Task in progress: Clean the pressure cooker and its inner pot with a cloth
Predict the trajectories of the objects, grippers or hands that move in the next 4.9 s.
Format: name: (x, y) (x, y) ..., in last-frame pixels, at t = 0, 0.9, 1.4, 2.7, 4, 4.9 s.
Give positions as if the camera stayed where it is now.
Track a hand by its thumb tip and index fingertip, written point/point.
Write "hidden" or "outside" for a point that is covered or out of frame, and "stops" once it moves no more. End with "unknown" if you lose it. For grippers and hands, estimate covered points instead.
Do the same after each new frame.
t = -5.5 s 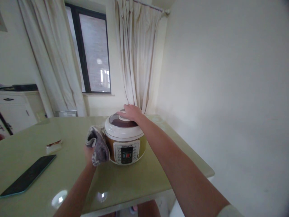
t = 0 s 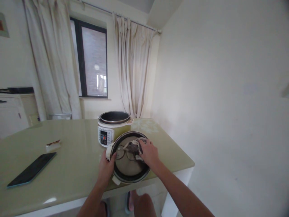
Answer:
grey and white patterned cloth: (136, 148) (126, 157) (115, 146) (116, 165) (131, 159) (121, 168)
round pressure cooker lid: (131, 157) (125, 155) stops
left hand: (114, 151)/(111, 146) (106, 152)/(104, 148) (105, 154)/(104, 149) (104, 155)/(103, 151) stops
right hand: (139, 153)/(137, 142) (127, 166)/(125, 157) (118, 147)/(117, 141) (113, 169)/(114, 158) (129, 161)/(129, 153) (119, 170)/(115, 164)

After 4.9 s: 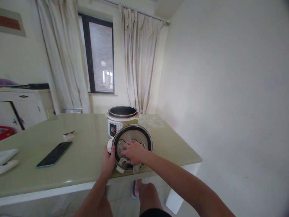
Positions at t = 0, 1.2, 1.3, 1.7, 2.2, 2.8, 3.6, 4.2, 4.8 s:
grey and white patterned cloth: (130, 159) (134, 136) (134, 138) (137, 166) (120, 159) (141, 149) (136, 139) (138, 148) (137, 149)
left hand: (114, 146)/(112, 143) (113, 147)/(107, 143) (113, 146)/(104, 142) (113, 146)/(109, 142) stops
right hand: (128, 160)/(124, 154) (132, 133)/(131, 132) (134, 135)/(134, 132) (135, 169)/(132, 160) (115, 162)/(114, 154) (137, 147)/(138, 147) (133, 137)/(133, 134) (144, 159)/(136, 144) (142, 156)/(134, 147)

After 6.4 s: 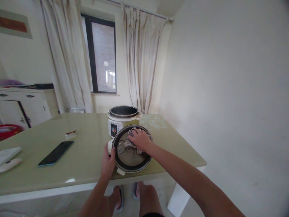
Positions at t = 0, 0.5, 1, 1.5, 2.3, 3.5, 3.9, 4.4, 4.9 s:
grey and white patterned cloth: (133, 140) (135, 140) (138, 145) (137, 145) (137, 146) (137, 147) (128, 155) (138, 145) (128, 152)
right hand: (134, 143)/(130, 138) (134, 141)/(132, 137) (138, 145)/(135, 139) (138, 147)/(135, 139) (139, 147)/(136, 140) (138, 147)/(135, 140) (127, 155)/(125, 148) (138, 145)/(136, 139) (126, 150)/(125, 142)

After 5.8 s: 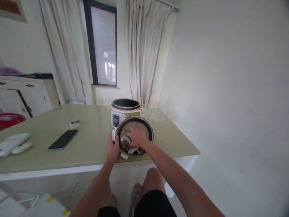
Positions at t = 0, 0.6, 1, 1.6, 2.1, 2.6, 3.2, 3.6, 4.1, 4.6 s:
grey and white patterned cloth: (130, 143) (139, 135) (132, 144) (131, 129) (132, 140) (127, 133) (134, 140) (128, 140) (132, 141) (132, 141)
right hand: (127, 144)/(127, 137) (136, 134)/(137, 129) (129, 146)/(129, 138) (132, 129)/(131, 123) (131, 140)/(130, 134) (127, 132)/(127, 126) (134, 141)/(134, 132) (125, 145)/(125, 124) (147, 135)/(147, 130) (149, 136)/(145, 135)

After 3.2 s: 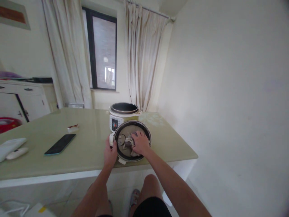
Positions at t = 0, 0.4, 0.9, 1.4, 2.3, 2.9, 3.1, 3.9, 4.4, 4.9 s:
grey and white patterned cloth: (132, 144) (126, 144) (130, 146) (130, 146) (131, 140) (137, 141) (134, 136) (136, 141) (129, 142) (133, 141)
left hand: (115, 141)/(111, 135) (114, 141)/(110, 136) (113, 142)/(109, 138) (113, 141)/(108, 137) (134, 140)/(135, 132) (140, 143)/(142, 134) (137, 136)/(138, 128) (138, 143)/(141, 134) (128, 146)/(134, 136) (139, 146)/(143, 138)
right hand: (132, 145)/(132, 136) (123, 149)/(123, 128) (145, 139)/(145, 135) (146, 140)/(143, 140) (147, 140)/(143, 138) stops

